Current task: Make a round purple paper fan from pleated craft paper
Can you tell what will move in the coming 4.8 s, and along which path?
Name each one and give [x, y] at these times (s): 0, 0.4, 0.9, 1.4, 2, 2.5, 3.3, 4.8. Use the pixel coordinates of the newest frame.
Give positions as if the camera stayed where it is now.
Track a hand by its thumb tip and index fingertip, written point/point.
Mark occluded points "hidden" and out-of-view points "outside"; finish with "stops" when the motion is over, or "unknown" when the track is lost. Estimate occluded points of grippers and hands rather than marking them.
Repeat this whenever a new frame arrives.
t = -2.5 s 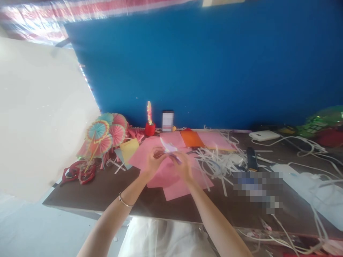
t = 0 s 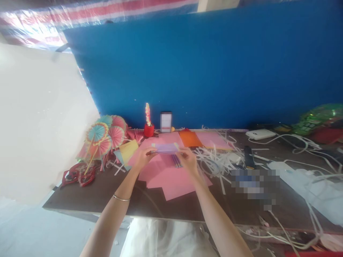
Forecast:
left hand: [157, 154]/[157, 150] [157, 154]/[157, 153] [159, 155]/[160, 151] [161, 154]/[161, 152] [160, 155]/[160, 150] [160, 155]/[160, 155] [161, 156]/[162, 155] [149, 145]/[149, 147]
right hand: [177, 152]/[177, 153] [177, 152]/[178, 153] [173, 155]/[173, 155] [175, 153]/[176, 154] [174, 154]/[176, 151] [174, 154]/[175, 154] [173, 157]/[170, 156] [170, 156]/[172, 156]

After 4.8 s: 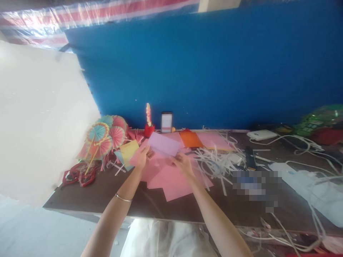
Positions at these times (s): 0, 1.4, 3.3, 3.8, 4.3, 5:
purple craft paper with yellow and blue edge strips: [165, 144] [161, 160] [166, 146] stops
right hand: [170, 157]/[173, 157] [177, 159]/[175, 157] [177, 152]/[176, 153] [176, 152]/[180, 153] [174, 153]/[178, 154] [172, 155]/[174, 153]

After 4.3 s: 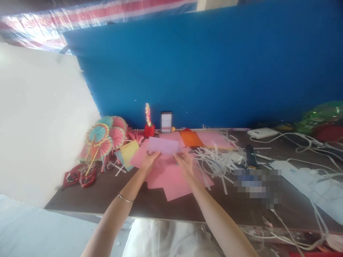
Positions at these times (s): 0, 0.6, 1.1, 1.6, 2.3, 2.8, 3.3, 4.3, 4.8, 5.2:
purple craft paper with yellow and blue edge strips: [163, 146] [166, 147] [166, 146] [167, 148] [165, 149] [166, 149] [166, 149] [163, 158] [165, 159] [165, 160]
right hand: [174, 153]/[178, 153] [172, 155]/[175, 153] [176, 154]/[178, 154] [177, 153]/[178, 154] [177, 154]/[178, 154] [176, 155]/[178, 155] [176, 155]/[177, 155] [179, 158]/[175, 157] [176, 155]/[176, 155] [176, 155]/[175, 156]

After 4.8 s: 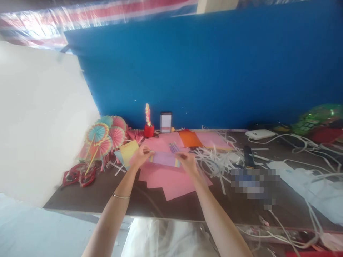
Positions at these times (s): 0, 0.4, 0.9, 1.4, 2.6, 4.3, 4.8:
purple craft paper with yellow and blue edge strips: [165, 159] [165, 160] [167, 165] [163, 160] [164, 150] stops
right hand: [175, 155]/[175, 155] [176, 155]/[175, 156] [169, 160]/[169, 162] [176, 155]/[176, 153] [177, 153]/[178, 155] [176, 153]/[176, 153] [176, 153]/[176, 156]

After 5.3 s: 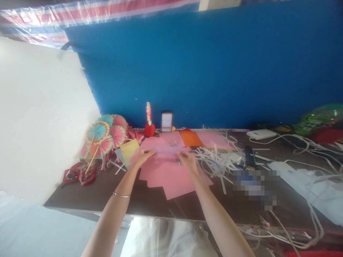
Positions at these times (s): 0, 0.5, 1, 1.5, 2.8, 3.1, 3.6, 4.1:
right hand: [178, 152]/[178, 156] [177, 151]/[179, 153] [176, 152]/[178, 154] [170, 155]/[173, 151] [176, 154]/[177, 152] stops

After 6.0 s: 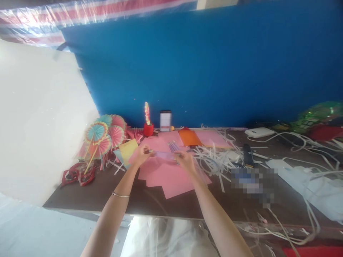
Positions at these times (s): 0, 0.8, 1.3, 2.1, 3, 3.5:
purple craft paper with yellow and blue edge strips: [163, 156] [165, 159] [166, 159] [164, 157] [164, 157] [164, 163]
right hand: [174, 154]/[174, 153] [172, 155]/[171, 155] [176, 152]/[175, 153] [175, 154]/[174, 153] [175, 156]/[174, 153] [173, 161]/[170, 161]

